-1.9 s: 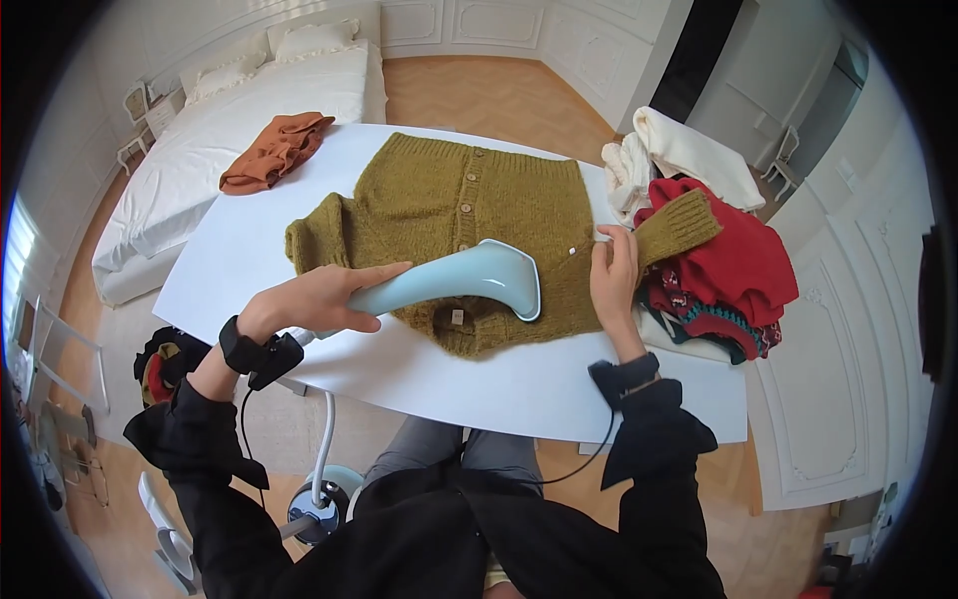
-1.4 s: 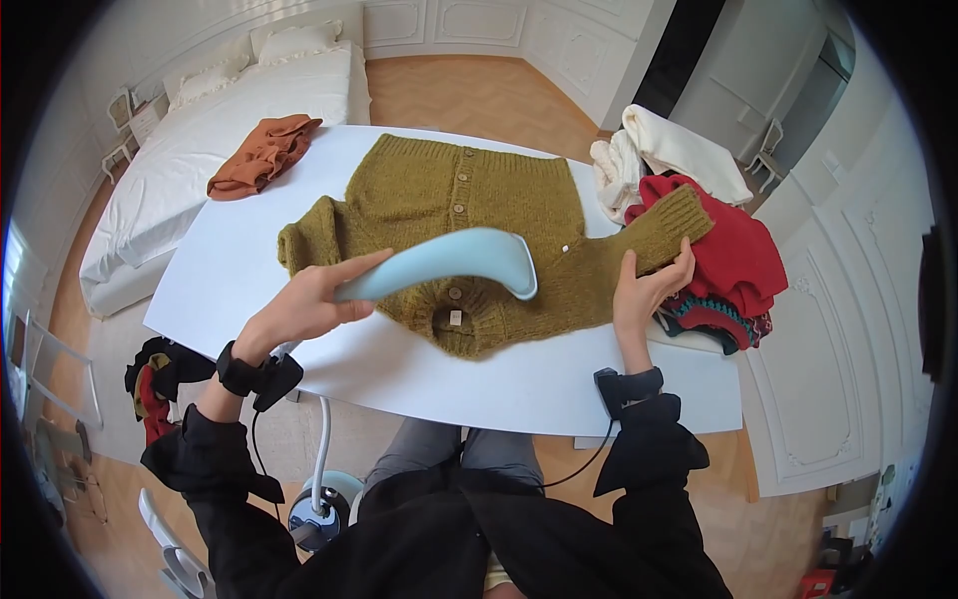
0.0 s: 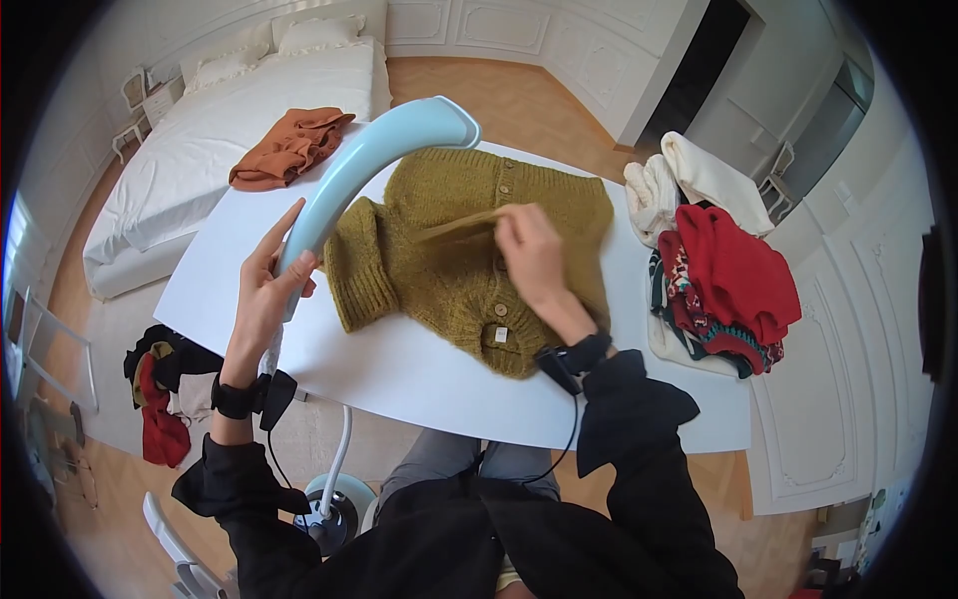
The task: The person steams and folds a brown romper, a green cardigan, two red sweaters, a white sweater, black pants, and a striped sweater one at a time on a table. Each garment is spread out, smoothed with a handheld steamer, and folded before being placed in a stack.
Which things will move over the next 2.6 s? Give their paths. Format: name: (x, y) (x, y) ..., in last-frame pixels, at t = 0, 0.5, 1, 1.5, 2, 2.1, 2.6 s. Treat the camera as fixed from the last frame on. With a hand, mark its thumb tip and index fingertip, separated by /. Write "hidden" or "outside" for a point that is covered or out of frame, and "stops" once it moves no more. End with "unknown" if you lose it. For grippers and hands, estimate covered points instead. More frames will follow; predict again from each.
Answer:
light blue handheld garment steamer: (359, 162) (380, 183) (371, 168) (468, 265) (548, 282) (561, 283) (504, 265)
olive green knit cardigan: (486, 255) (489, 260) (493, 254) (500, 255) (512, 253) stops
left hand: (318, 254)/(303, 207) (332, 269)/(319, 219) (320, 260)/(305, 212) (400, 323)/(410, 264) (497, 337)/(507, 276) (509, 340)/(517, 279) (441, 325)/(449, 265)
right hand: (502, 227)/(501, 220) (434, 282)/(434, 254) (430, 275)/(424, 238) (582, 238)/(577, 223) stops

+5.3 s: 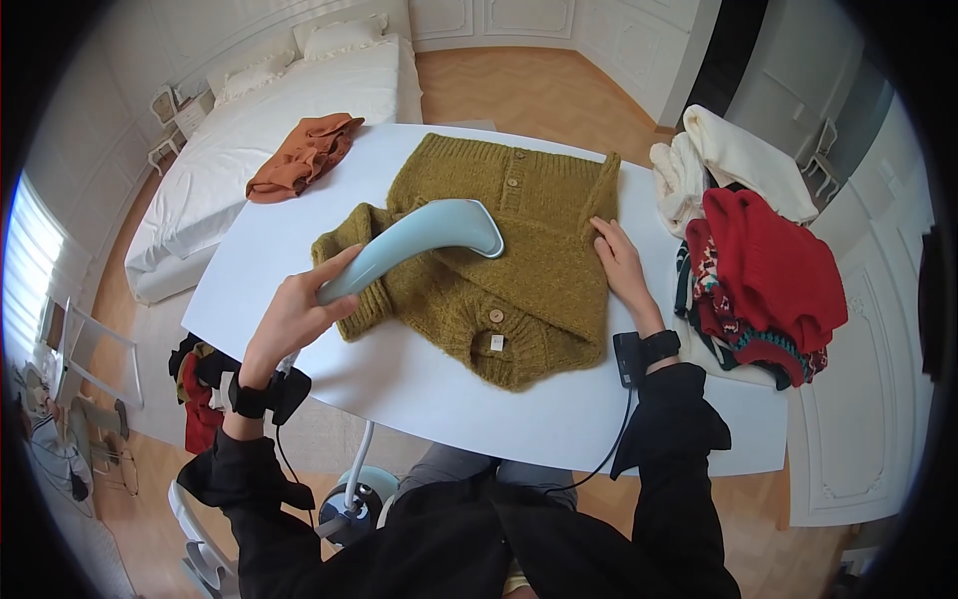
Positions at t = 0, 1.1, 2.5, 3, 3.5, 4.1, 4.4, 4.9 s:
light blue handheld garment steamer: (404, 240) (365, 142) (373, 121) (372, 118) (376, 120) (365, 136) stops
left hand: (349, 304)/(356, 251) (338, 182)/(330, 157) (362, 150)/(350, 131) (364, 150)/(352, 127) (378, 161)/(369, 125) (432, 258)/(440, 228) (424, 231)/(434, 219) (356, 315)/(394, 286)

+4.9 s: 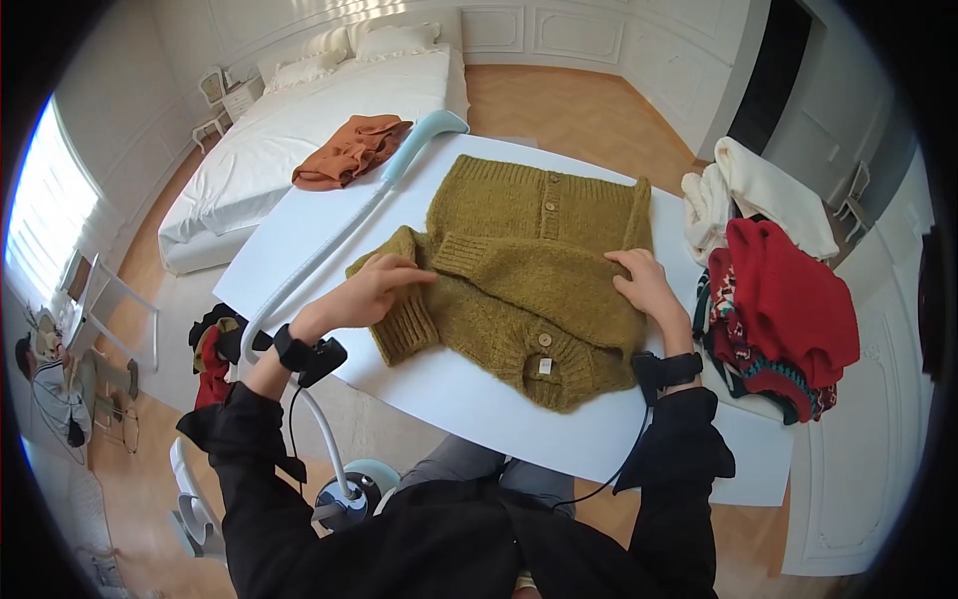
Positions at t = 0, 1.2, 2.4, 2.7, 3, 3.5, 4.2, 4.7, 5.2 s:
olive green knit cardigan: (534, 279) (532, 281) (542, 277) (543, 279) (539, 304) (553, 234) (552, 253) stops
left hand: (391, 301)/(431, 280) (463, 158)/(470, 161) (490, 309)/(515, 295) (433, 278)/(482, 252) (418, 324)/(468, 293) (461, 221)/(458, 230) (457, 223)/(455, 234) (458, 229)/(454, 238) (466, 221)/(454, 238)
right hand: (616, 279)/(608, 256) (558, 282)/(555, 262) (642, 292)/(637, 276) (650, 309)/(626, 276) (643, 352)/(622, 327) (645, 261)/(644, 263) (653, 262)/(650, 277) (658, 255)/(643, 264) (650, 261)/(639, 261)

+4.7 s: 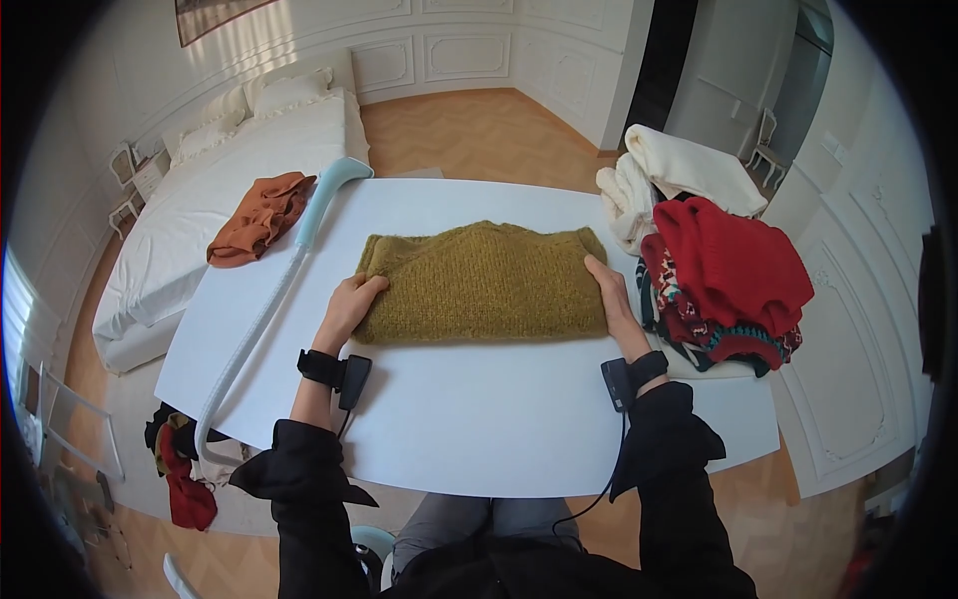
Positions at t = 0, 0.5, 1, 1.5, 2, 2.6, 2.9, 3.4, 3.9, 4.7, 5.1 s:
olive green knit cardigan: (482, 286) (476, 291) (470, 290) (469, 291) (469, 289) (483, 283) (483, 293) (496, 295) (467, 293) (466, 324) (250, 339)
left hand: (381, 282)/(379, 292) (388, 272)/(379, 291) (390, 273)/(380, 292) (390, 274)/(380, 293) (389, 274)/(377, 287) (381, 265)/(373, 274) (384, 287)/(366, 292) (382, 280)/(354, 276) (385, 277)/(352, 267) (387, 297)/(373, 268) (210, 294)/(196, 270)
right hand: (591, 259)/(578, 272) (585, 267)/(573, 270) (586, 270)/(575, 273) (586, 268)/(576, 273) (585, 269)/(576, 275) (585, 270)/(583, 260) (578, 277)/(583, 268) (579, 284)/(601, 266) (565, 280)/(590, 258) (569, 292)/(589, 268) (391, 240)/(405, 195)

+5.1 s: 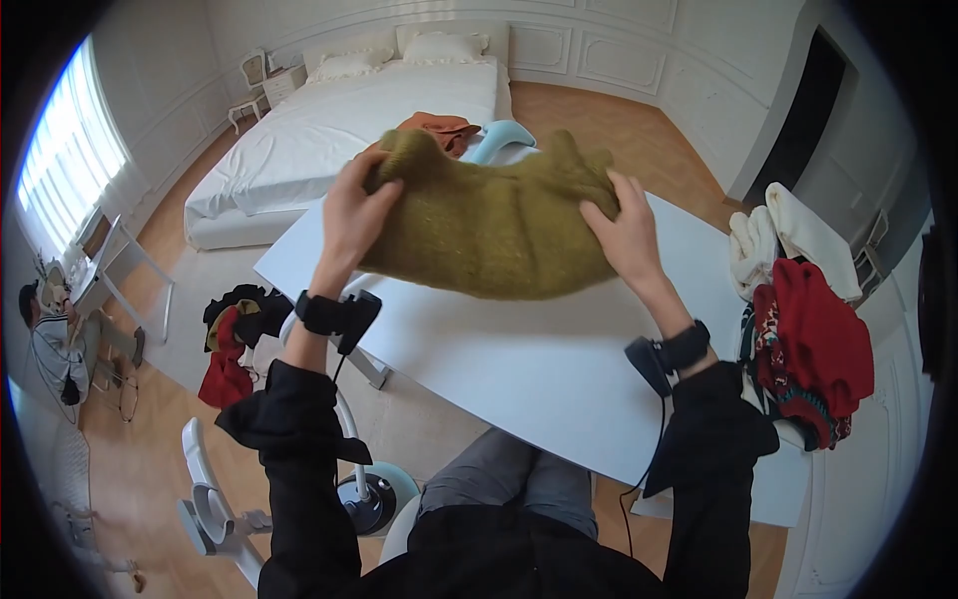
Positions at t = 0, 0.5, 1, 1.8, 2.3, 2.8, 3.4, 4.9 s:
olive green knit cardigan: (491, 222) (324, 220) (329, 215) (340, 211) (329, 227) stops
red ribbed knit sweater: (820, 329) (820, 329) (820, 329) (820, 329) (820, 329) (826, 336) (803, 332) (680, 326)
left hand: (393, 184)/(382, 159) (265, 252)/(252, 250) (293, 243)/(273, 217) (327, 239)/(347, 213) (588, 279)/(599, 260) (603, 294)/(613, 285) (608, 275)/(614, 266) (512, 237)/(514, 205)
right hand: (586, 201)/(605, 170) (484, 187)/(496, 145) (609, 301)/(604, 282) (645, 318)/(638, 305) (690, 316)/(689, 296) (814, 335)/(831, 320) (811, 292)/(818, 269) (821, 316)/(825, 292)

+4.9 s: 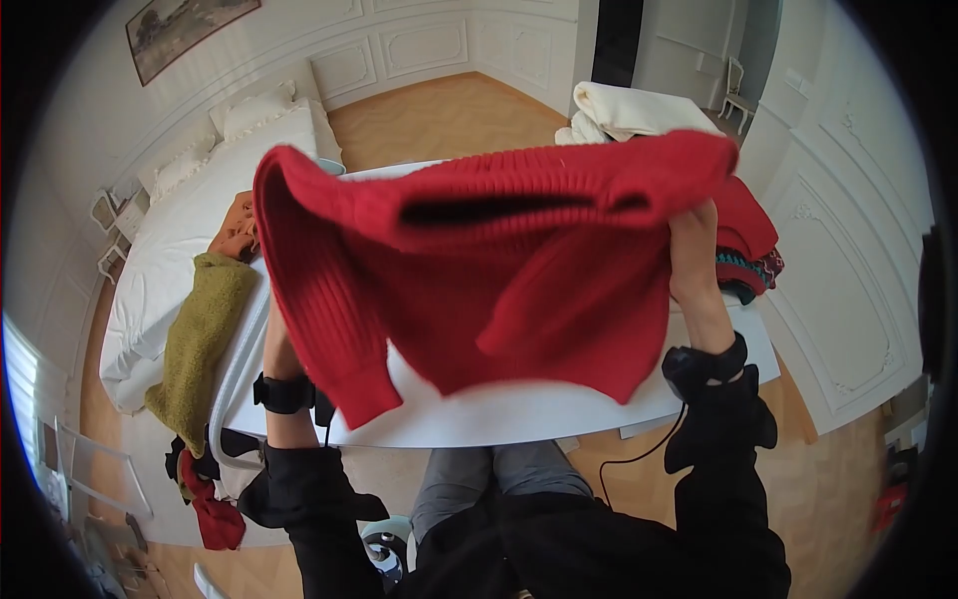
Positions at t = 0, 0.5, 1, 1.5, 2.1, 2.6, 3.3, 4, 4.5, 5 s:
red ribbed knit sweater: (501, 277) (465, 285) (463, 286) (475, 284) (470, 297) stops
left hand: (313, 282)/(306, 252) (368, 257)/(370, 244) (383, 305)/(410, 283) (385, 285)/(397, 267) (411, 280)/(418, 263) (415, 287)/(422, 260) stops
right hand: (653, 182)/(649, 156) (527, 282)/(516, 255) (500, 263)/(502, 250) (533, 240)/(523, 224) (509, 254)/(504, 242) (467, 218)/(469, 220) (467, 220)/(474, 221) (472, 209)/(476, 217) (482, 166)/(478, 179) (613, 364)/(621, 366)

